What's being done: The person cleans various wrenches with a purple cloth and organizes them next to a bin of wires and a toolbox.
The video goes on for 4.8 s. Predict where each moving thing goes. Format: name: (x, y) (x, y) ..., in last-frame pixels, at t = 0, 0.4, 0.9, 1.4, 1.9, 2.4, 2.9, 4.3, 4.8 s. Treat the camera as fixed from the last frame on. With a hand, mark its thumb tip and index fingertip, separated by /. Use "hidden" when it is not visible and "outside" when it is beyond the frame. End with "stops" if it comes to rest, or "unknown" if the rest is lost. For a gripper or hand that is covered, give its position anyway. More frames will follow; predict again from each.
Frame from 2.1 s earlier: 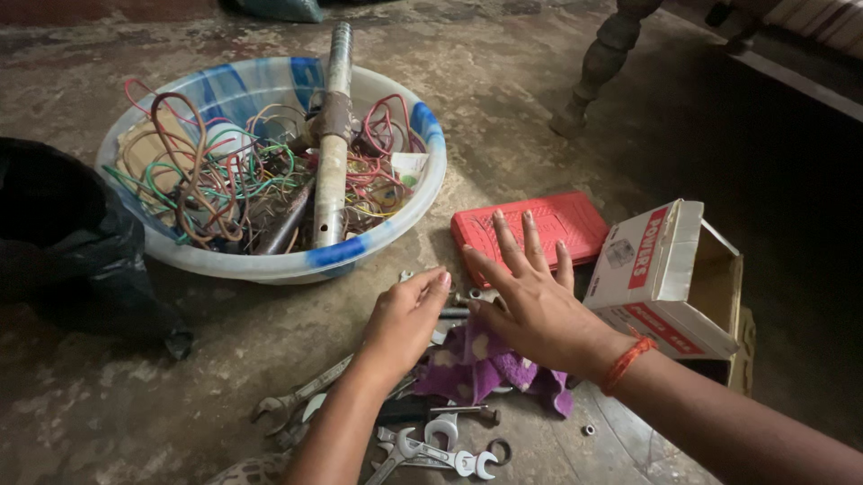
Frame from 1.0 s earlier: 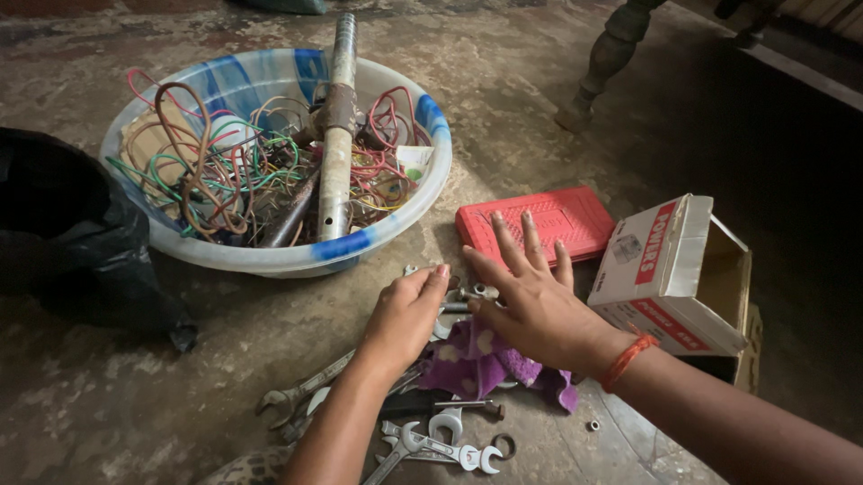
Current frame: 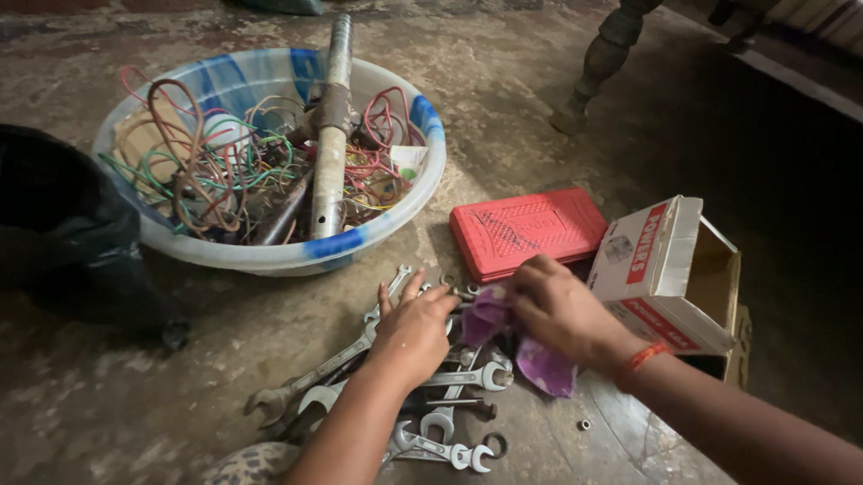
purple cloth: (515, 339) (502, 318) (512, 330) (534, 260) (491, 272) (485, 290) (582, 263) (723, 352) (767, 321)
white and red cardboard box: (667, 283) (667, 283) (667, 283) (667, 283) (667, 283) (667, 283) (667, 283) (677, 269) (702, 290)
dark metal bolt: hidden hidden (459, 312) (491, 243) hidden hidden hidden (711, 253) hidden
left hand: (439, 325)/(459, 297) (434, 320)/(444, 294) (430, 311)/(441, 304) (505, 246)/(504, 244) (467, 273)/(537, 272) (471, 273)/(486, 268) (539, 258)/(545, 253) (733, 236)/(705, 217) (701, 261)/(701, 248)
right hand: (518, 303)/(519, 298) (522, 343)/(488, 291) (526, 322)/(505, 299) (559, 231)/(541, 219) (499, 289)/(515, 274) (501, 327)/(494, 280) (581, 275)/(564, 249) (738, 340)/(724, 339) (757, 317)/(757, 319)

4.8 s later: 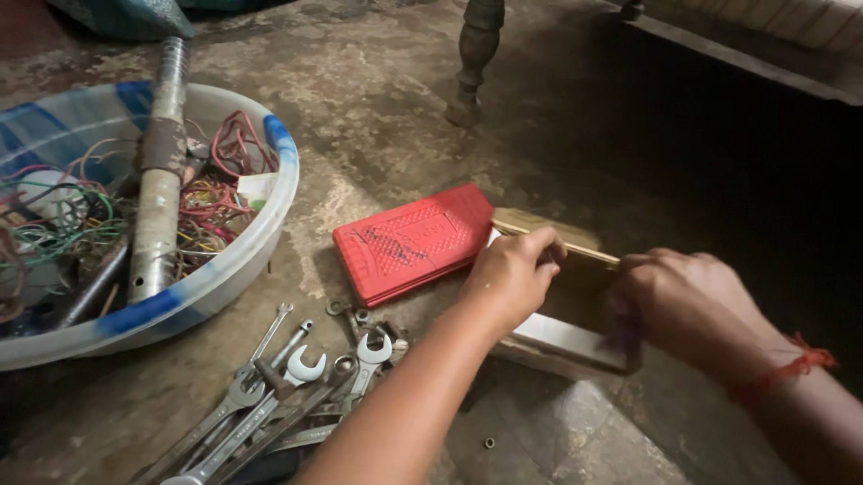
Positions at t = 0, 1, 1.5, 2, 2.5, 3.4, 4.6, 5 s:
purple cloth: (624, 321) (444, 375) (293, 353) (414, 338) (594, 274) (538, 290) (179, 393) (165, 336)
white and red cardboard box: (564, 296) (545, 316) stops
dark metal bolt: (471, 397) hidden hidden hidden (543, 234) hidden hidden hidden
left hand: (558, 265)/(556, 251) (394, 349)/(399, 347) (362, 350)/(382, 336) (411, 349)/(434, 340) (548, 247)/(529, 251) (442, 287)/(442, 270) outside (161, 375)/(23, 323)
right hand: (622, 315)/(622, 317) (432, 390)/(448, 374) (316, 386)/(292, 331) (414, 286)/(403, 304) (605, 230)/(602, 235) (555, 263)/(536, 224) (205, 384)/(168, 394) (181, 333)/(139, 324)

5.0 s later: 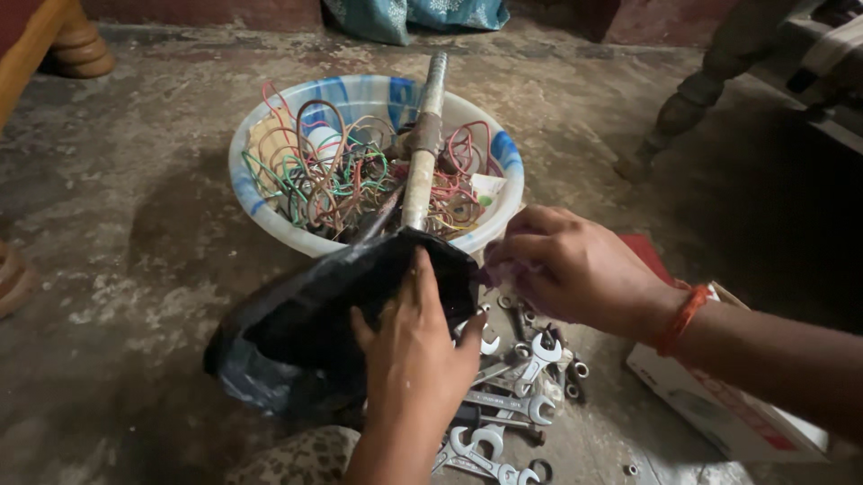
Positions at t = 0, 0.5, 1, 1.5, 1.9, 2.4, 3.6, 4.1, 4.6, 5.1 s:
purple cloth: (510, 276) (554, 296) (596, 316) (635, 334) (637, 320) (621, 321) (590, 313) (622, 307) (534, 317) (410, 325)
black plastic bag: (330, 330) (353, 339) (360, 331) (363, 352) (363, 352) (363, 352) (363, 352) (346, 351) (331, 308) (297, 303)
long dark ring wrench: (451, 383) (468, 368) (485, 352) (566, 331) (580, 327) (584, 324) (560, 325) (565, 295) (457, 288) hidden
left hand: (486, 304)/(416, 235) (486, 333)/(438, 299) (463, 320)/(461, 290) (544, 351)/(544, 331) (557, 334)/(540, 352) (556, 339)/(545, 371) (545, 332)/(541, 375) (543, 317)/(518, 334) (425, 257)/(409, 280) (386, 230)/(394, 271)
right hand: (520, 278)/(494, 262) (494, 387)/(493, 378) (541, 340)/(530, 332) (634, 327)/(617, 310) (631, 280)/(620, 267) (638, 258)/(627, 259) (589, 264)/(584, 274) (636, 250)/(627, 260) (530, 283)/(528, 260) (392, 291)/(393, 275)

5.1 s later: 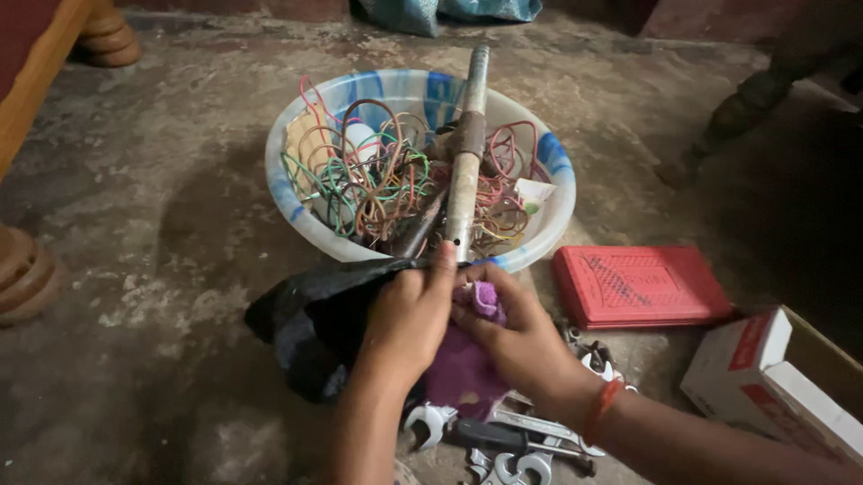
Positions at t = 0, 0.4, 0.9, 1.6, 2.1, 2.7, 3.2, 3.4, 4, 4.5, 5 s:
purple cloth: (467, 353) (484, 404) (501, 351) (559, 398) (566, 413) (564, 408) (563, 402) (581, 394) (615, 392) (636, 320) (538, 326)
black plastic bag: (344, 323) (344, 319) (349, 323) (386, 329) stops
slim steel wrench: hidden hidden hidden hidden hidden hidden hidden hidden hidden (584, 315) (488, 311)
left hand: (443, 249)/(445, 291) (444, 257)/(441, 289) (464, 266)/(452, 299) (502, 402)/(520, 398) (515, 386)/(522, 388) (521, 373)/(522, 374) (520, 365)/(528, 365) (517, 371)/(523, 368) (543, 353)/(553, 345) (579, 338)/(582, 339) (513, 369)/(529, 338)
right hand: (447, 315)/(448, 297) (464, 370)/(476, 378) (489, 333)/(480, 297) (554, 417)/(544, 375) (553, 411)/(536, 361) (553, 400)/(553, 369) (551, 395)/(555, 363) (561, 379)/(566, 349) (602, 401)/(583, 368) (671, 282)/(644, 287) (551, 324)/(545, 313)

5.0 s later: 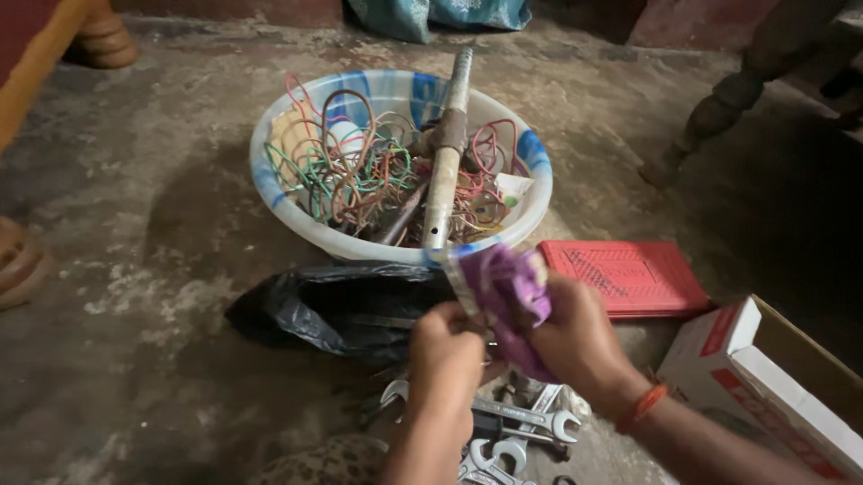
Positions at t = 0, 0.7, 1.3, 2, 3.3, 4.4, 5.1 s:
purple cloth: (510, 303) (510, 390) (504, 399) (617, 339) (624, 357) (563, 331) (566, 373)
slim steel wrench: (462, 290) (427, 302) hidden hidden hidden hidden hidden
silver open-end wrench: hidden hidden hidden (551, 378) (588, 355) (543, 304) (524, 296)
left hand: (485, 344)/(501, 315) (465, 313)/(444, 305) (423, 279)/(397, 272) (563, 335)/(567, 358) (572, 383)/(560, 337) (542, 335)/(551, 293) (532, 288)/(535, 283)
right hand: (522, 301)/(517, 291) (516, 403)/(522, 397) (503, 413)/(497, 390) (594, 341)/(594, 340) (614, 320)/(587, 314) (560, 334)/(550, 301) (572, 371)/(557, 358)

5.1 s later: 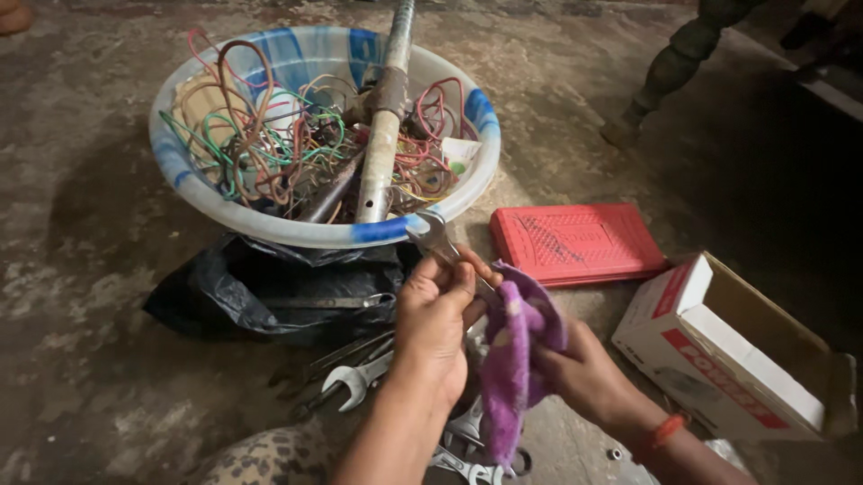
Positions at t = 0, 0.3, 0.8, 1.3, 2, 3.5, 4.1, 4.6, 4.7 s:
purple cloth: (515, 350) (524, 328) (407, 291) (450, 313) (441, 355) (522, 282) (552, 313) (602, 267) (551, 275)
silver open-end wrench: (469, 273) (447, 288) hidden hidden (310, 283) stops
shiny double open-end wrench: (380, 365) (380, 365) hidden hidden hidden (489, 330) (501, 346) (504, 311) (502, 324)
left hand: (472, 266)/(475, 260) (429, 271)/(437, 269) (382, 271)/(372, 263) (397, 255)/(343, 257) (413, 341)/(414, 337) (489, 342)/(477, 347) (517, 354)/(498, 351) (513, 325)/(495, 321) (508, 336)/(490, 333)
right hand: (520, 348)/(506, 335) (530, 313)/(516, 294) (397, 279)/(387, 273) (463, 319)/(462, 279) (445, 362)/(431, 317) (536, 291)/(539, 279) (544, 333)/(554, 300) (608, 269)/(591, 266) (567, 281)/(556, 281)

